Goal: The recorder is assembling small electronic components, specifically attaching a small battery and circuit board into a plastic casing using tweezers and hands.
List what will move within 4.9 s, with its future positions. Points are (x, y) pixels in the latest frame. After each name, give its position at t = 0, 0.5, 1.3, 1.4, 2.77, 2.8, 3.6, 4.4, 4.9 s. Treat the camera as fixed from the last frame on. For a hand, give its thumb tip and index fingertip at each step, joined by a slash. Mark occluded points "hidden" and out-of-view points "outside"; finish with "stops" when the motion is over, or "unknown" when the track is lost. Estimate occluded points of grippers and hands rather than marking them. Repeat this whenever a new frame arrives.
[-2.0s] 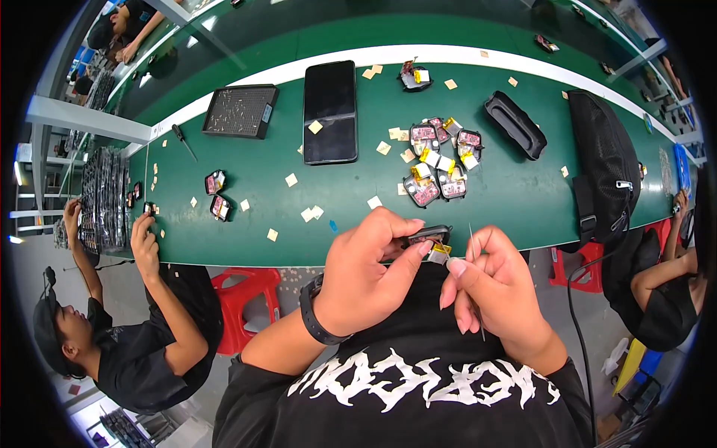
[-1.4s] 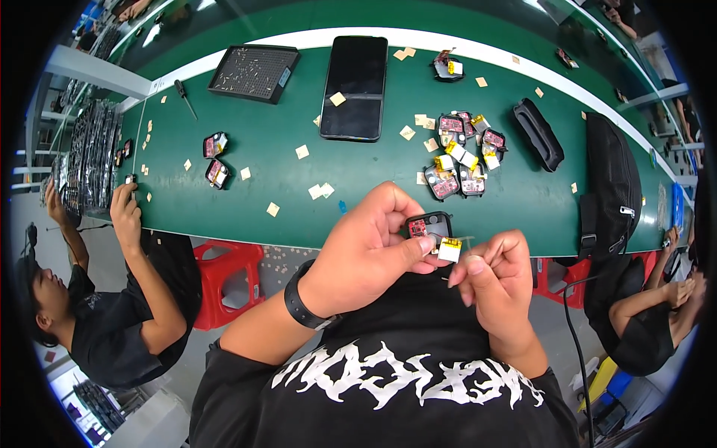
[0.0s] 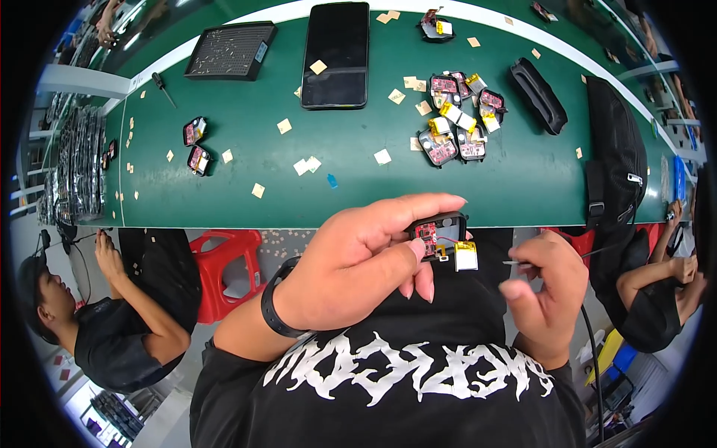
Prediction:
black plastic casing with red circuit board: (439, 235) (449, 247) (452, 266) (454, 266) (446, 273) (446, 273) (422, 248) (430, 244) (443, 240)
small silver battery with yellow tape: (466, 256) (464, 270) (455, 295) (456, 295) (447, 299) (446, 299) (431, 275) (454, 255) (455, 245)
metal tweezers: (520, 262) (484, 262) (470, 301) (471, 300) (463, 295) (462, 295) (450, 318) hidden hidden
left hand: (410, 248)/(448, 205) (424, 260)/(463, 220) (434, 263)/(463, 235) (436, 266)/(463, 238) (431, 265)/(453, 247) (431, 265)/(453, 247) (414, 258)/(430, 226) (424, 254)/(438, 230) (428, 256)/(446, 225)
right hand: (497, 275)/(521, 262) (504, 270)/(511, 255) (482, 290)/(495, 299) (482, 291)/(495, 301) (478, 308)/(486, 314) (477, 309)/(485, 315) (443, 294)/(455, 264) (451, 269)/(460, 258) (448, 258)/(460, 247)

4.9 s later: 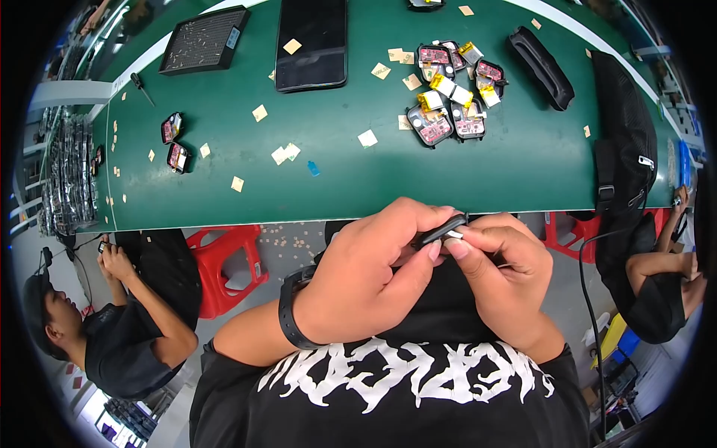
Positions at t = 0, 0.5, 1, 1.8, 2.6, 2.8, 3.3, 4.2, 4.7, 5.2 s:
black plastic casing with red circuit board: (440, 231) (445, 243) (450, 260) (451, 271) (455, 269) (452, 269) (447, 269) (415, 264) (425, 274) (425, 278)
small silver battery with yellow tape: (454, 235) (456, 245) (463, 259) (461, 268) (464, 269) (461, 269) (455, 269) (428, 264) (436, 276) (434, 280)
metal tweezers: hidden (481, 243) (503, 296) (475, 287) (473, 291) (467, 289) (460, 288) (459, 299) (446, 299) (441, 299)
left hand: (424, 248)/(443, 214) (432, 250)/(455, 214) (415, 276)/(467, 213) (408, 281)/(466, 225) (416, 280)/(469, 227) (412, 276)/(467, 228) (412, 283)/(466, 231) (390, 271)/(426, 224) (381, 293)/(435, 233) (380, 295)/(437, 240)
right hand: (446, 250)/(460, 238) (480, 232)/(486, 207) (520, 285)/(522, 278) (499, 295)/(499, 276) (496, 296)/(496, 275) (494, 298)/(494, 274) (486, 300)/(485, 276) (476, 300)/(485, 282) (469, 299)/(470, 286) (469, 301)/(468, 289)

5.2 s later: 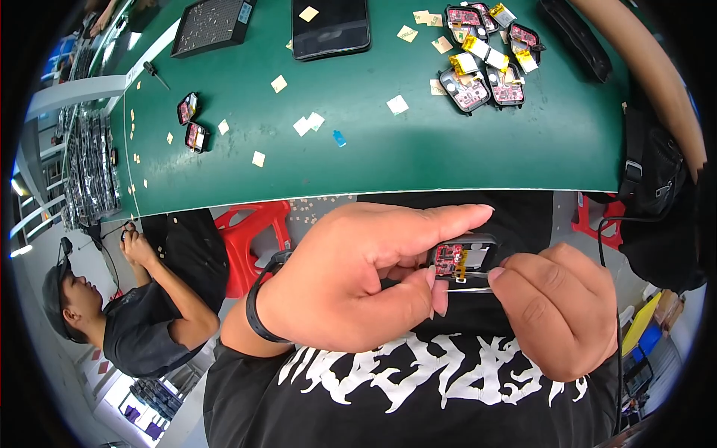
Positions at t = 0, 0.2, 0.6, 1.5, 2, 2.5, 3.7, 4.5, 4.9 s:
black plastic casing with red circuit board: (463, 259) (462, 267) (463, 262) (469, 251) (469, 252) (464, 255) (416, 274) (436, 268) (434, 264)
small silver battery with yellow tape: (473, 261) (474, 267) (473, 263) (478, 253) (478, 253) (473, 257) (433, 275) (449, 269) (447, 265)
metal tweezers: (479, 282) (479, 290) (476, 283) (483, 278) (482, 277) (477, 277) (483, 300) (460, 282) (457, 279)
left hand: (412, 276)/(477, 216) (411, 279)/(479, 220) (430, 273)/(493, 225) (448, 253)/(485, 212) (450, 255)/(485, 213) (444, 256)/(485, 217) (379, 301)/(421, 224) (403, 297)/(446, 221) (410, 290)/(445, 218)
right hand: (509, 285)/(510, 272) (509, 287)/(509, 278) (508, 297)/(509, 270) (510, 290)/(513, 265) (509, 290)/(513, 265) (506, 290)/(506, 267) (503, 307)/(501, 290) (488, 291)/(477, 277) (488, 294)/(475, 267)

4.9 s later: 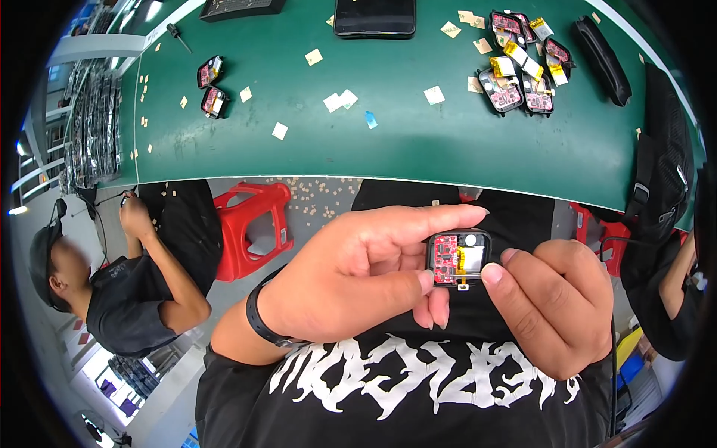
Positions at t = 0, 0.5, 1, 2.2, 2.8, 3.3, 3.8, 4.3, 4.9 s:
black plastic casing with red circuit board: (458, 258) (456, 257) (454, 259) (454, 265) (453, 261) (453, 262) (453, 275) stops
small silver battery with yellow tape: (470, 260) (468, 260) (466, 259) (467, 268) (465, 264) (465, 264) (464, 276) stops
metal tweezers: (478, 276) (476, 273) (481, 272) (488, 284) (482, 285) (471, 281) (467, 290) (471, 294) (462, 294)
left hand: (432, 282)/(471, 213) (435, 285)/(464, 215) (429, 287)/(459, 219) (430, 292)/(459, 228) (432, 292)/(460, 225) (430, 292)/(458, 225) (425, 306)/(459, 238) stops
right hand: (504, 293)/(502, 263) (502, 293)/(500, 263) (508, 288)/(508, 262) (498, 300)/(497, 283) (498, 295)/(493, 283) (497, 297)/(488, 277) (498, 314)/(487, 285) (499, 313)/(494, 288) (492, 313)/(487, 291)

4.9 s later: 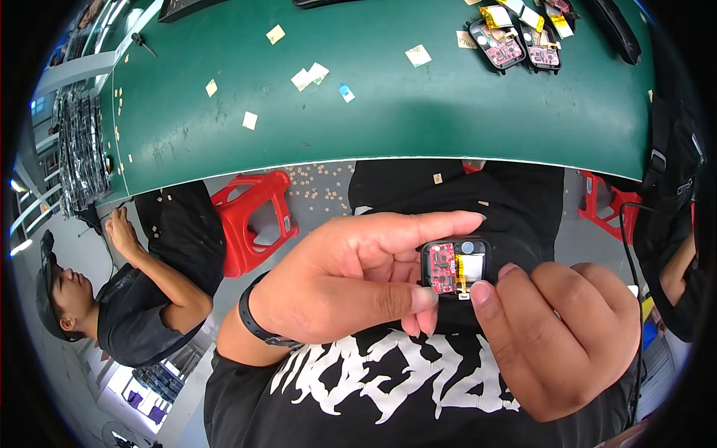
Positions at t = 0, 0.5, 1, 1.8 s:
black plastic casing with red circuit board: (456, 267) (453, 274) (454, 272) (439, 251)
small silver battery with yellow tape: (470, 268) (468, 275) (469, 274) (453, 254)
left hand: (429, 304)/(464, 221) (427, 308)/(466, 227) (429, 306)/(469, 228) (416, 260)/(447, 211)

